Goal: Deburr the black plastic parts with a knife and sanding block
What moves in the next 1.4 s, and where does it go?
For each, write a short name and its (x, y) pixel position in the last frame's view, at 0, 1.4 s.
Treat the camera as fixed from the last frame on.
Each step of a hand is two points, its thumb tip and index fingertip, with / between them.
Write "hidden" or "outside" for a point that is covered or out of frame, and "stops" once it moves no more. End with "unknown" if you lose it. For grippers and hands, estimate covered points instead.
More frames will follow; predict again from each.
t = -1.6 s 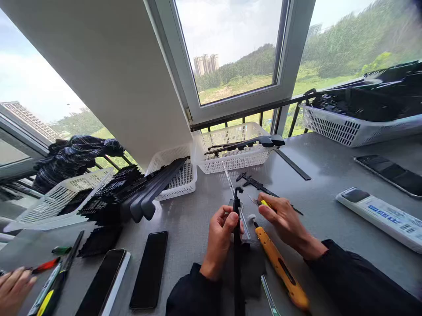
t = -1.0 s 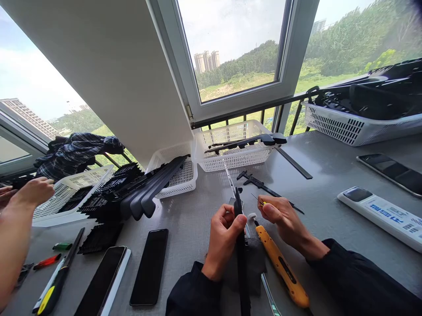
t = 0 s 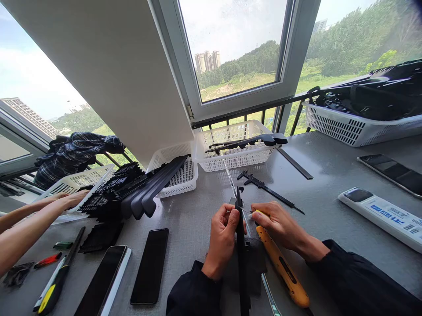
long black plastic part: (241, 250) (231, 247)
yellow-handled utility knife: (259, 215) (251, 236)
left hand: (239, 208)/(239, 218) (230, 204)/(236, 214)
right hand: (246, 213)/(267, 222) (238, 243)/(255, 242)

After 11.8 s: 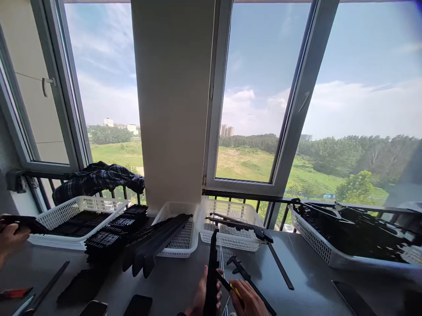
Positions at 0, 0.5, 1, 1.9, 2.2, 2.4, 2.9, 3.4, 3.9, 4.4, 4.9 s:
yellow-handled utility knife: hidden (231, 283) (237, 278) (239, 294) (236, 294) (235, 294) (235, 297) (236, 297) (237, 297) (236, 297) (232, 305)
left hand: (211, 264)/(221, 280) (205, 266)/(222, 271) (222, 293)/(230, 281) (211, 274)/(222, 266) unknown

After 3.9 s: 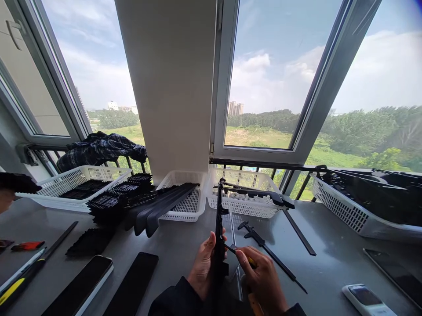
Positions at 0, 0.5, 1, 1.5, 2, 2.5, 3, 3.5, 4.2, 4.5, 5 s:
long black plastic part: (218, 240) (220, 241) (220, 242) (220, 241) (229, 240) (228, 240) (222, 238) stops
yellow-handled utility knife: (247, 258) (245, 258) (241, 266) (241, 260) (250, 251) (252, 254) (248, 256) (247, 255) (246, 256) (245, 260) (249, 254)
left hand: (214, 231)/(224, 232) (214, 231)/(226, 239) (213, 230)/(227, 240) (210, 228)/(227, 235) (220, 232)/(234, 232) (224, 235)/(230, 228) (221, 234)/(224, 228) (221, 234)/(225, 231) (218, 239)/(225, 236) (216, 236)/(225, 238) (219, 235)/(227, 237)
right hand: (236, 250)/(233, 260) (235, 253)/(232, 260) (232, 262)/(234, 271) (232, 254)/(233, 266) (240, 244)/(238, 252) (241, 247)/(239, 254) (237, 249)/(238, 261) (237, 248)/(237, 260) (235, 249)/(236, 262) (234, 252)/(237, 266) (240, 248)/(239, 259)

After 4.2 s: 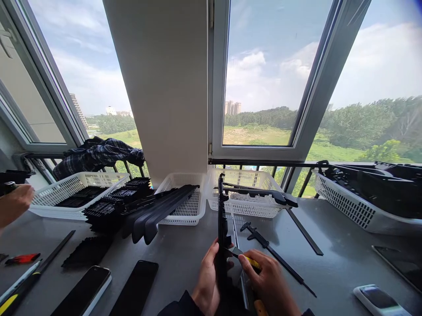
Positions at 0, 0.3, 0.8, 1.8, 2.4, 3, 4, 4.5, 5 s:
long black plastic part: (223, 241) (222, 242) (224, 242) (222, 239) (216, 233) (201, 260) (229, 275) (238, 279) (234, 279)
yellow-handled utility knife: (249, 260) (249, 264) (253, 258) (253, 263) (252, 260) (259, 253) (263, 255) (266, 250) (264, 251)
left hand: (219, 242)/(227, 239) (217, 239)/(227, 241) (221, 239)/(229, 240) (221, 238)/(225, 231) (216, 234)/(217, 226) (230, 251)/(224, 237) (236, 270)/(238, 270) (242, 276)/(247, 279) (240, 271)/(244, 274)
right hand: (238, 253)/(240, 266) (237, 256)/(240, 271) (243, 252)/(242, 263) (242, 257)/(245, 277) (243, 253)/(252, 276) (251, 245)/(253, 260) (251, 244)/(269, 271) (256, 240)/(270, 268) (255, 241)/(267, 269)

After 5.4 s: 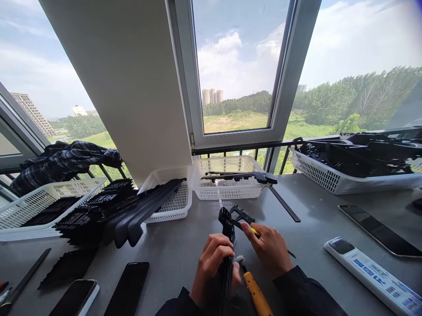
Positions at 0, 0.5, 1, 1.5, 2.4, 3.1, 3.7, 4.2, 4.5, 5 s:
long black plastic part: (226, 265) (228, 265) (224, 264) (223, 265) (232, 271) (235, 273) (233, 272) (230, 271) stops
left hand: (230, 260)/(234, 261) (230, 261)/(235, 263) (229, 262)/(232, 263) (229, 265)/(231, 264) (233, 274)/(238, 273) (237, 274)/(243, 275) (235, 269)/(240, 271) (233, 268)/(238, 268) (233, 265)/(238, 265) (230, 264)/(240, 266)

